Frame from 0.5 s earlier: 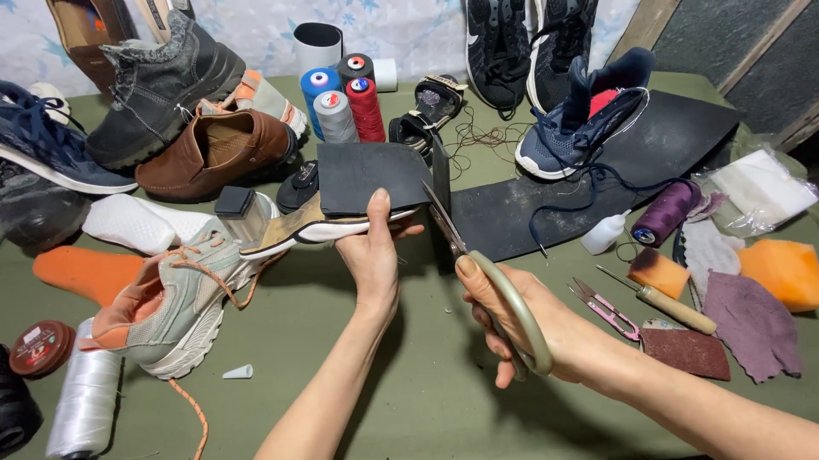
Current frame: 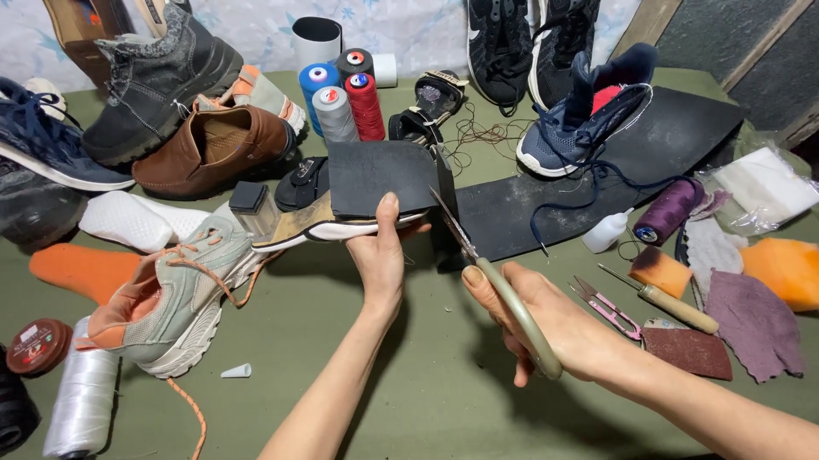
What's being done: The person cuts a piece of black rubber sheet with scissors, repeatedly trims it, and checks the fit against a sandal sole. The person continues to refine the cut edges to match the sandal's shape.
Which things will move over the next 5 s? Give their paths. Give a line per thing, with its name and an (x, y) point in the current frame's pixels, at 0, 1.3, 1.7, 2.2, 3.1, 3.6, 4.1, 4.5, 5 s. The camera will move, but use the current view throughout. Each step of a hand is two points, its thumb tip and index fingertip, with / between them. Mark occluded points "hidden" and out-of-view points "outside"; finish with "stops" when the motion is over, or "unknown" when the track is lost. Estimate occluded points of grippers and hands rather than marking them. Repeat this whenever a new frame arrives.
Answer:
large metal scissors: (491, 281) (510, 259) (523, 259) (501, 259) (468, 306) (467, 333) (529, 354) (512, 352) (518, 385)
block-heeled sandal with tan sole: (330, 221) (334, 156) (331, 151) (340, 164) (336, 230) (348, 263) (365, 279) stops
black rubber sheet piece: (381, 176) (400, 125) (400, 121) (406, 132) (410, 192) (427, 217) (458, 227) (442, 231) (416, 220)
left hand: (390, 196)/(379, 189) (417, 142)/(424, 160) (421, 141)/(430, 162) (425, 153)/(435, 181) (412, 207)/(425, 224) (410, 247)/(403, 233) (449, 356)/(445, 326) (398, 322)/(377, 280) (407, 241)/(394, 242)
right hand: (461, 274)/(499, 307) (508, 199)/(476, 279) (523, 197)/(486, 284) (502, 212)/(466, 285) (461, 282)/(452, 331) (454, 325)/(460, 353) (552, 335)/(507, 376) (521, 336)/(491, 377) (534, 375)/(509, 403)

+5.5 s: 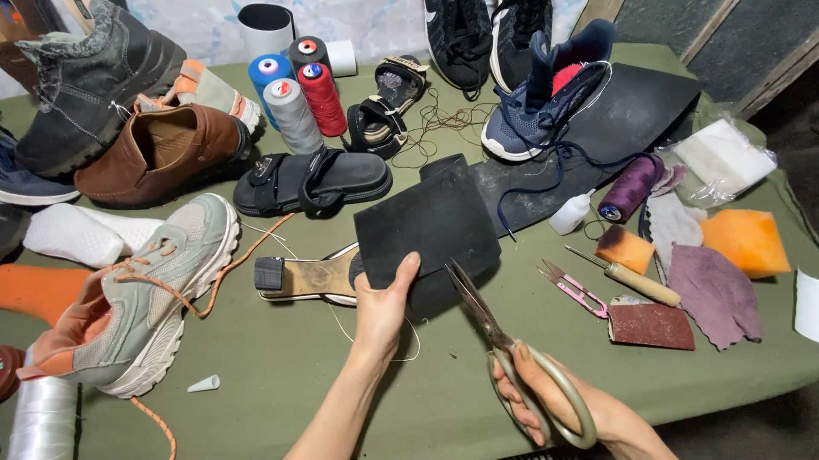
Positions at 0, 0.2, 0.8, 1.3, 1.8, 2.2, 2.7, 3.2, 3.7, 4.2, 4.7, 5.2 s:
large metal scissors: (509, 353) (495, 352) (473, 328) (470, 308) (465, 309) (466, 309) (461, 300) (459, 302) (454, 300) (438, 292) stops
black rubber sheet piece: (426, 227) (417, 224) (412, 230) (412, 229) (409, 226) (407, 226) (400, 225) (400, 223) (393, 221) stops
left hand: (414, 256)/(412, 253) (403, 256)/(396, 244) (407, 264)/(378, 288) (406, 265)/(389, 273) (402, 264)/(382, 272) (400, 264)/(380, 271) (395, 262)/(393, 254) (395, 260)/(374, 260) (384, 258)/(369, 248) (380, 263)/(379, 252) (381, 262)/(378, 247) (354, 265)/(357, 244)
right hand: (514, 340)/(498, 379) (500, 342)/(483, 380) (471, 325)/(460, 349) (456, 305)/(481, 335) (446, 308)/(478, 332) (448, 307)/(476, 332) (449, 291)/(473, 325) (442, 297)/(475, 320) (454, 288)/(444, 321) (434, 281)/(442, 317) (429, 289)/(451, 318) (433, 289)/(437, 318)

